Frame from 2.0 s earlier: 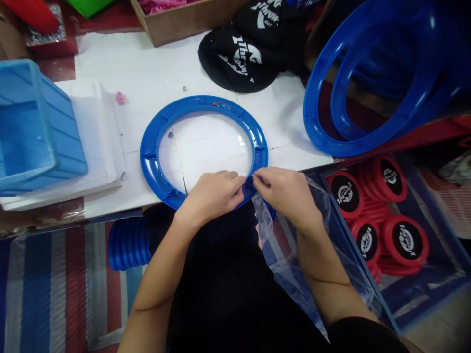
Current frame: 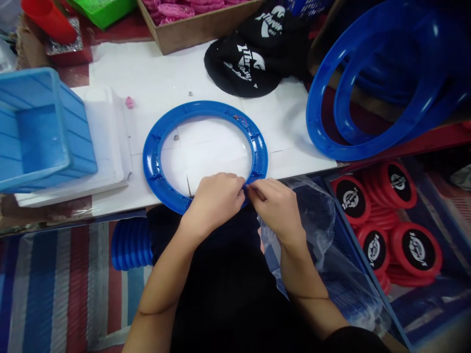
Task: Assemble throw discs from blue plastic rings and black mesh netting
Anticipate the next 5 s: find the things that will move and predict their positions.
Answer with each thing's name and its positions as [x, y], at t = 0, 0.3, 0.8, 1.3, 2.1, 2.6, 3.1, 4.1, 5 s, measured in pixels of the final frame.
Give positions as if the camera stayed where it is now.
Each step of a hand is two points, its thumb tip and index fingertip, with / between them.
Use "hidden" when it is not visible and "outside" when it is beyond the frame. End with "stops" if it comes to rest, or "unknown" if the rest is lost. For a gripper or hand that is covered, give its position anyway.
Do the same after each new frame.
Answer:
left hand: [240, 187]/[239, 193] [241, 189]/[239, 194] [239, 188]/[238, 195] [240, 189]/[239, 196] [239, 188]/[237, 197] [239, 190]/[235, 198] [238, 190]/[249, 179] [244, 192]/[246, 189] [242, 195]/[246, 191]
right hand: [251, 186]/[252, 199] [255, 188]/[251, 192] [255, 170]/[255, 176] [254, 172]/[255, 174] [255, 174]/[255, 190] [258, 178]/[259, 183] [265, 181]/[255, 180] [268, 181]/[256, 183] [257, 177]/[247, 178]

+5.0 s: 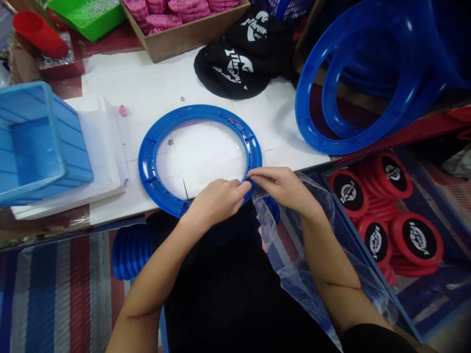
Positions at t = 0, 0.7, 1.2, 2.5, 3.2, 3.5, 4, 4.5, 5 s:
left hand: [239, 195]/[242, 191] [240, 195]/[239, 195] [237, 196]/[243, 189] [238, 195]/[238, 191] [224, 193]/[232, 188] [227, 185]/[231, 189] stops
right hand: [253, 177]/[243, 179] [245, 179]/[248, 183] [251, 183]/[245, 186] [251, 159]/[249, 166] [238, 179]/[239, 188] [236, 182]/[238, 187] [243, 167]/[242, 175] [241, 178]/[240, 188] [244, 183]/[240, 189]

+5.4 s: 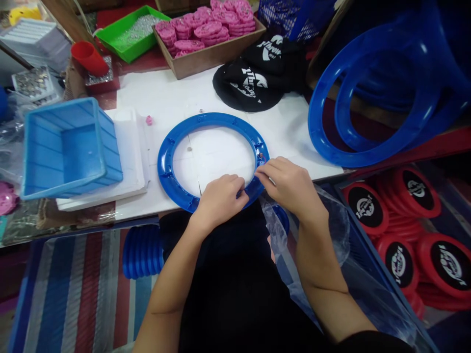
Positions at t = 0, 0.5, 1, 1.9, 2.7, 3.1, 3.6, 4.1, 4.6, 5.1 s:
blue plastic ring: [213, 164] [213, 164] [214, 165] [213, 165] [214, 167] [213, 166] [213, 166] [220, 165] [223, 164] [258, 168]
left hand: [240, 191]/[240, 196] [247, 191]/[242, 196] [248, 182]/[249, 183] [247, 189]/[245, 193] [251, 184]/[250, 188] [251, 185]/[250, 190] [251, 184]/[250, 190] [257, 184]/[251, 177] [186, 199]/[201, 191] [196, 199]/[208, 176]
right hand: [260, 173]/[256, 178] [258, 177]/[257, 185] [261, 181]/[258, 184] [260, 181]/[259, 188] [264, 181]/[255, 179] [266, 188]/[250, 177] [268, 191]/[255, 175] [250, 214]/[260, 195] [246, 211]/[242, 207] [299, 194]/[300, 188]

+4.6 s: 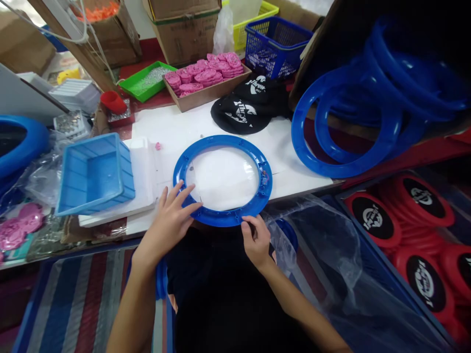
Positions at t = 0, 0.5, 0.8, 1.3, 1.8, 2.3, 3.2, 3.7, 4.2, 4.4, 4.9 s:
blue plastic ring: [222, 180] [253, 182] [261, 193] [237, 185] [242, 184] [236, 177] [249, 179] [236, 188] [237, 183] stops
black mesh disc with Throw Ball logo: [243, 108] [243, 108] [243, 108] [243, 108] [243, 108] [241, 102] [251, 100] [220, 184] [228, 177] [230, 180] [219, 171]
left hand: [190, 213]/[204, 205] [199, 212]/[208, 191] [210, 214]/[221, 201] [202, 215]/[213, 200] [216, 218]/[215, 189] [207, 210]/[192, 162] [225, 209]/[223, 176] [226, 228]/[219, 197] [234, 199]/[230, 190] [229, 187]/[229, 189] [223, 141]/[211, 157]
right hand: [245, 223]/[242, 219] [294, 205]/[295, 200] [308, 189]/[309, 178] [280, 165]/[271, 156] [250, 102]/[250, 101] [251, 91]/[253, 95] [267, 81]/[267, 93] [231, 165]/[230, 170] [251, 163]/[244, 165] [251, 163]/[245, 164] [223, 195]/[222, 185]

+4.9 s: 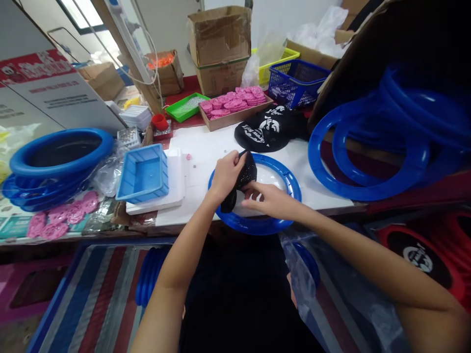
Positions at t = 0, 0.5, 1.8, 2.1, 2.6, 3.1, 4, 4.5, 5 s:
blue plastic ring: [255, 193] [255, 193] [255, 193] [255, 193] [255, 193] [255, 193] [241, 194] [239, 188] [239, 186]
black mesh disc with Throw Ball logo: [240, 177] [237, 172] [254, 193] [252, 191] [251, 190] [253, 191] [240, 195] [238, 187] [239, 183]
left hand: [245, 154]/[234, 166] [256, 144]/[252, 149] [252, 191]/[248, 195] [246, 198]/[250, 184] [235, 186]/[252, 182] [243, 200]/[248, 180] [229, 163]/[231, 165] [226, 162]/[231, 165] [227, 161]/[231, 161]
right hand: [241, 200]/[241, 192] [249, 155]/[255, 160] [267, 196]/[264, 197] [259, 189]/[258, 183] [260, 194]/[254, 185] [263, 192]/[262, 188] [243, 165]/[240, 166] [242, 161]/[241, 165] [244, 155]/[241, 157]

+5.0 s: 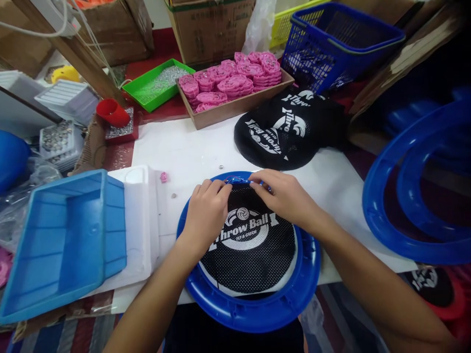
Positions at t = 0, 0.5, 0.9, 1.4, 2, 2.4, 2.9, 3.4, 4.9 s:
blue plastic ring: [248, 249] [249, 248] [248, 247] [249, 248] [247, 247] [248, 253] [251, 256] [251, 270] [252, 264]
black mesh disc with Throw Ball logo: [247, 238] [246, 232] [246, 232] [246, 232] [245, 231] [243, 230] [239, 238] [244, 249] [241, 249]
left hand: [224, 192]/[230, 188] [223, 191]/[235, 185] [222, 192]/[240, 181] [223, 192]/[239, 179] [226, 195]/[237, 184] [263, 277]/[262, 271] [252, 297]/[257, 285] [234, 301]/[246, 292] [227, 309]/[246, 306]
right hand: [253, 184]/[247, 185] [255, 180]/[247, 184] [256, 180]/[245, 184] [257, 181]/[246, 186] [264, 184]/[251, 185] [310, 262]/[303, 255] [272, 288]/[265, 293] [276, 295]/[269, 296] [269, 307]/[245, 305]

